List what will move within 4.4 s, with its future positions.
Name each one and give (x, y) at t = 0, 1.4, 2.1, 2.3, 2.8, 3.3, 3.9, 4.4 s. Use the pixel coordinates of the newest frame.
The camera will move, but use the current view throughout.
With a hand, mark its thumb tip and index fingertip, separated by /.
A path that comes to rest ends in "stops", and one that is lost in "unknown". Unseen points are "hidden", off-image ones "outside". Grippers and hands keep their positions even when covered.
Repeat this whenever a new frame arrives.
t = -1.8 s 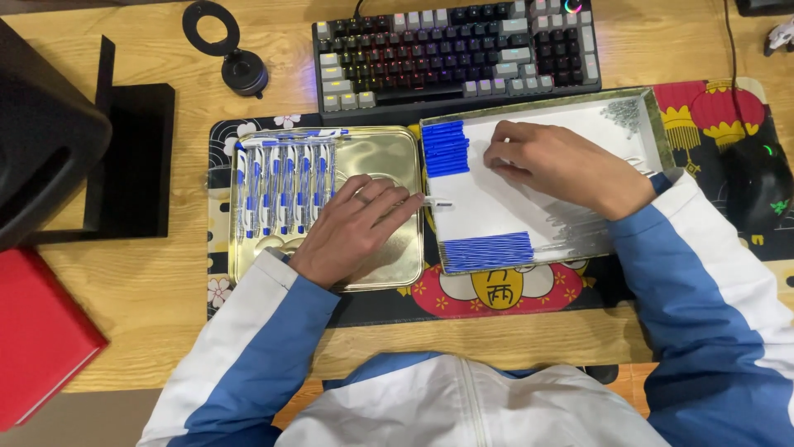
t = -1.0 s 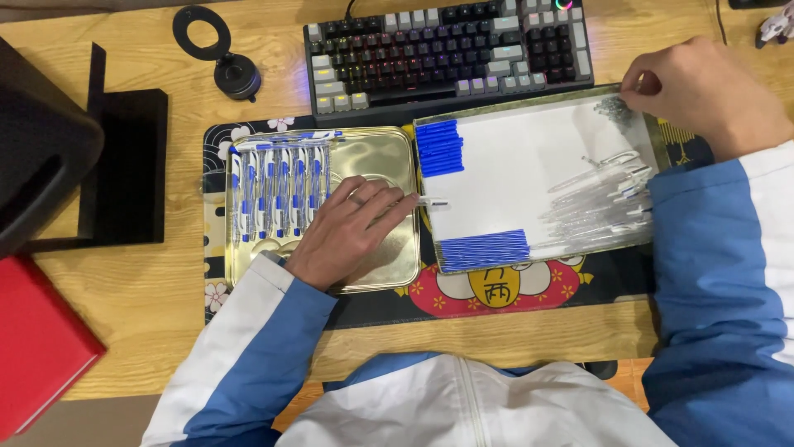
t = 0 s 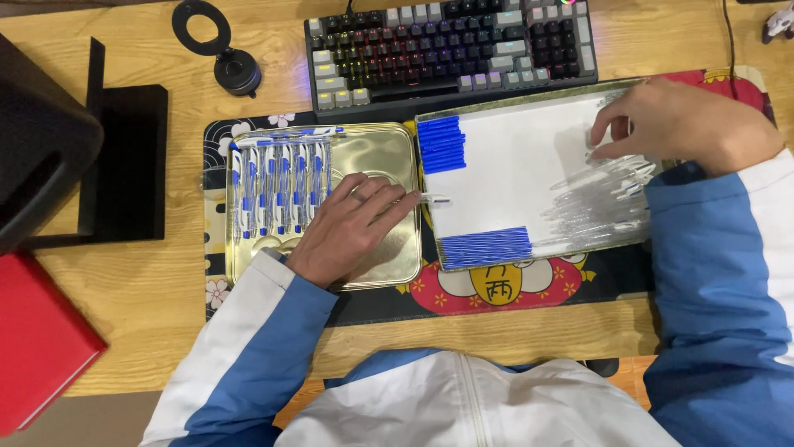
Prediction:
right hand: (595, 156)/(597, 151) (638, 105)/(638, 117) (631, 111)/(634, 116) (561, 130)/(569, 123) (465, 176)/(469, 162) (456, 163)/(458, 157) (452, 162)/(450, 153) (447, 157)/(443, 149)

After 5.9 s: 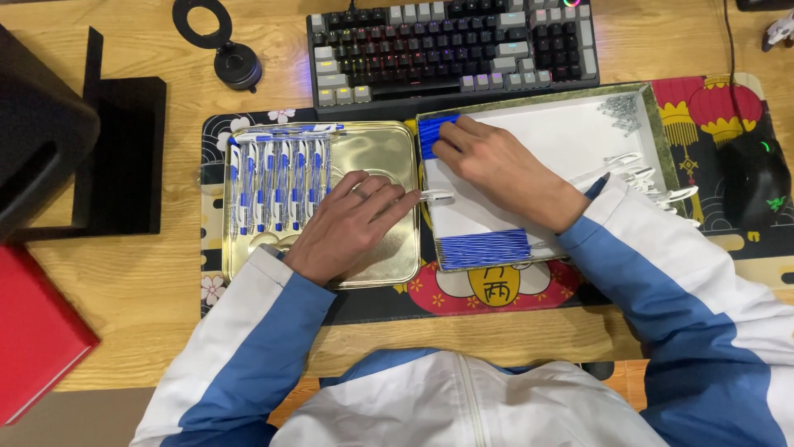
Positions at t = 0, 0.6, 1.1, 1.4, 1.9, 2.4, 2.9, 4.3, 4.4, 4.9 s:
clear pen barrel with white clip: (432, 196) (431, 196) (432, 195) (431, 195) (431, 195) (449, 198) hidden hidden hidden hidden
pile of clear pen barrels: (634, 181) (634, 181) (634, 181) (634, 181) (634, 181) (634, 181) (634, 181) (612, 208) stops
left hand: (397, 206)/(415, 198) (398, 206)/(416, 196) (396, 206)/(416, 196) (396, 205)/(416, 196) (395, 206)/(415, 197) (417, 217)/(429, 191) (406, 201)/(421, 182) (408, 207)/(420, 192) stops
right hand: (454, 154)/(445, 151) (452, 152)/(446, 151) (453, 155)/(446, 150) (449, 158)/(445, 152) (453, 164)/(448, 155) (476, 202)/(464, 200) (672, 190)/(659, 165) (660, 226)/(638, 203) (666, 224)/(646, 202) (693, 223)/(667, 194)

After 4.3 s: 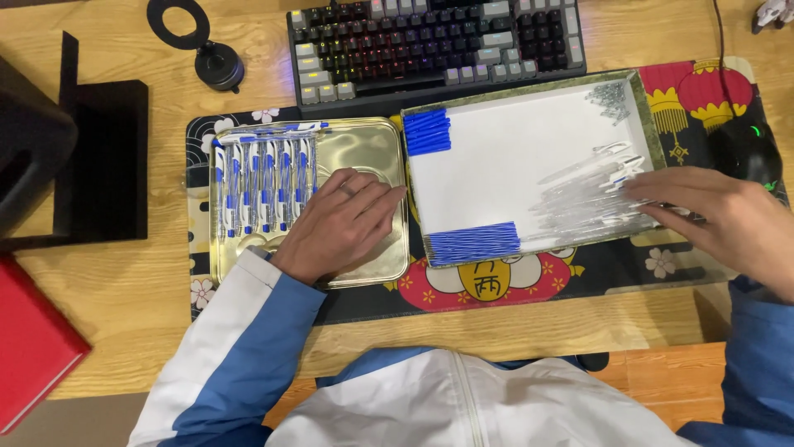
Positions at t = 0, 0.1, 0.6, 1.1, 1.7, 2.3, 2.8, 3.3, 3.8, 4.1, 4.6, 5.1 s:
left hand: (391, 204)/(403, 190) (392, 205)/(403, 190) (391, 206)/(404, 192) (393, 208)/(404, 193) (393, 207)/(404, 192) (393, 208)/(404, 193) (393, 208)/(404, 193) (392, 206)/(403, 192) (389, 207)/(396, 199) (388, 206)/(395, 198) (391, 211)/(395, 201) (347, 174)/(355, 157)
right hand: (647, 216)/(625, 193) (653, 213)/(633, 192) (680, 212)/(654, 183) (686, 184)/(684, 131) (677, 191)/(692, 134) (689, 191)/(695, 122) (654, 201)/(654, 130) (591, 201)/(577, 133) (433, 228)/(443, 227) (436, 214)/(450, 220) (429, 208)/(445, 216) (427, 208)/(445, 218)

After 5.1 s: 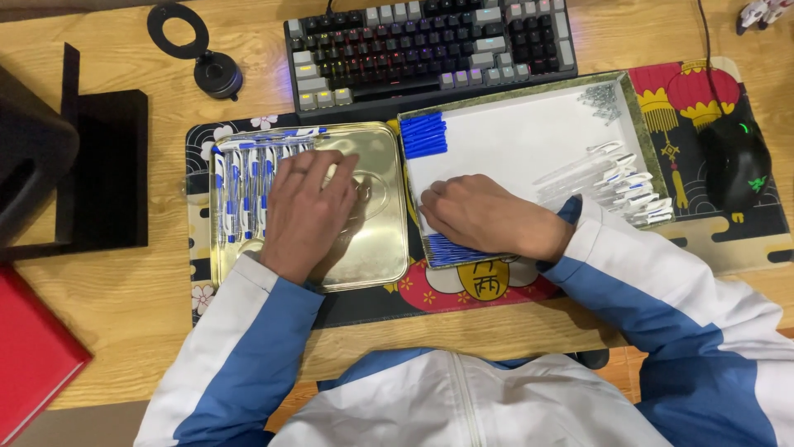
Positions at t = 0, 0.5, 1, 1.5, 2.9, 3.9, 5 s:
left hand: (346, 178)/(354, 161) (284, 160)/(294, 145) (282, 163)/(295, 153) (284, 164)/(293, 152) (383, 225)/(391, 221) (383, 193)/(385, 173) (385, 197)/(389, 179)
right hand: (426, 210)/(444, 219) (422, 209)/(443, 220) (422, 209)/(443, 218) (423, 210)/(443, 221) (418, 172)/(412, 129) (417, 169)/(405, 158) (396, 220)/(409, 234)

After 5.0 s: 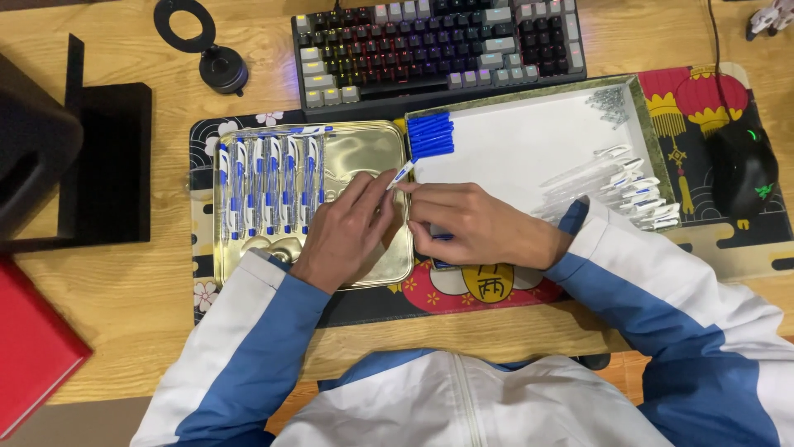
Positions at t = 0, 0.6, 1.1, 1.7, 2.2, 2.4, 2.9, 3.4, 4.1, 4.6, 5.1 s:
retractable pen with clear barrel and white clip: (396, 181) (398, 180) (407, 176) (410, 181) (372, 167) (375, 167) (379, 170) (381, 170) (391, 173) (394, 179) (393, 168)
short blue pen plunger: (406, 170) (407, 169) (413, 169) (422, 174) (453, 100) (434, 110) (429, 119) hidden hidden hidden hidden
thin blue ink refill: hidden hidden hidden hidden hidden hidden hidden hidden hidden (433, 175) (461, 171)
left hand: (392, 197)/(397, 179) (388, 199)/(398, 172) (389, 210)/(403, 173) (390, 197)/(408, 173) (346, 182)/(371, 155) (351, 181)/(373, 157) (359, 183)/(377, 155) (366, 184)/(382, 154) (375, 186)/(396, 172) (376, 188)/(399, 189) (370, 178)/(385, 173)
right hand: (404, 221)/(417, 235) (400, 221)/(415, 234) (402, 222)/(414, 232) (427, 151)/(452, 185) (471, 81)/(476, 128) (448, 112)/(446, 111) (441, 132)/(438, 114) (444, 130)/(439, 122) (430, 179)/(417, 168) (428, 182)/(417, 175) (492, 170)/(489, 166)

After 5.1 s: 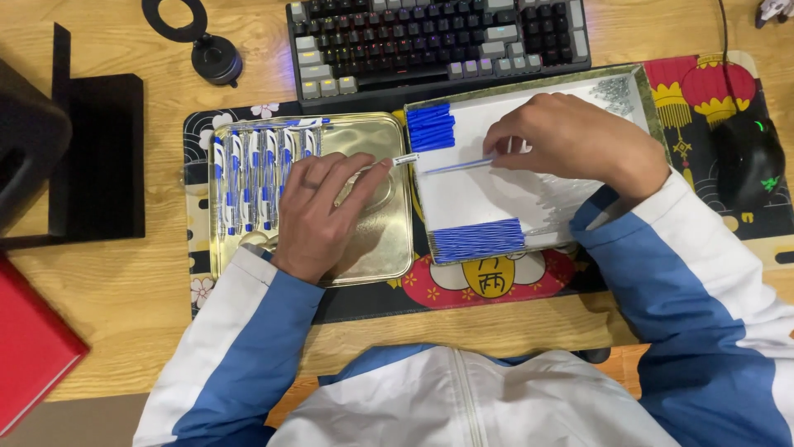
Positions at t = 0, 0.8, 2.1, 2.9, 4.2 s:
retractable pen with clear barrel and white clip: (392, 163) (394, 163) (411, 186) (412, 184) (434, 220)
left hand: (369, 173)/(385, 167) (370, 180)/(388, 169) (382, 198)/(406, 187) (375, 190)/(403, 184) (422, 226)/(434, 209)
right hand: (493, 164)/(491, 160) (466, 223)/(471, 218) (563, 103)/(560, 100) (646, 76)/(635, 87) (448, 222)/(446, 218)

